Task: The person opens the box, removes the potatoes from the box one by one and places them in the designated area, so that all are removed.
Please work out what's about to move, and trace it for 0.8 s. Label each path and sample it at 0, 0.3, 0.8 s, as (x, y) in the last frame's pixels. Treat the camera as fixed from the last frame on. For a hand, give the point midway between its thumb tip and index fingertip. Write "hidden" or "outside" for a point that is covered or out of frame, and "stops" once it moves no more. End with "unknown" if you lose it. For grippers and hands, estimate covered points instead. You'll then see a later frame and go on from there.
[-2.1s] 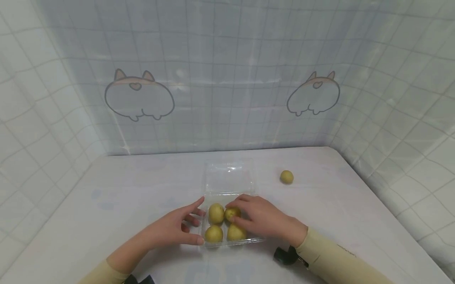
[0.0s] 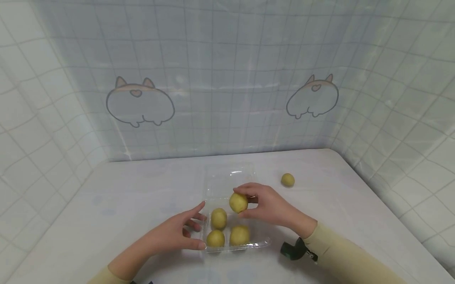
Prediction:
round yellow potato: (238, 203) (246, 196) (266, 182)
right hand: (230, 205) (238, 199) (256, 185)

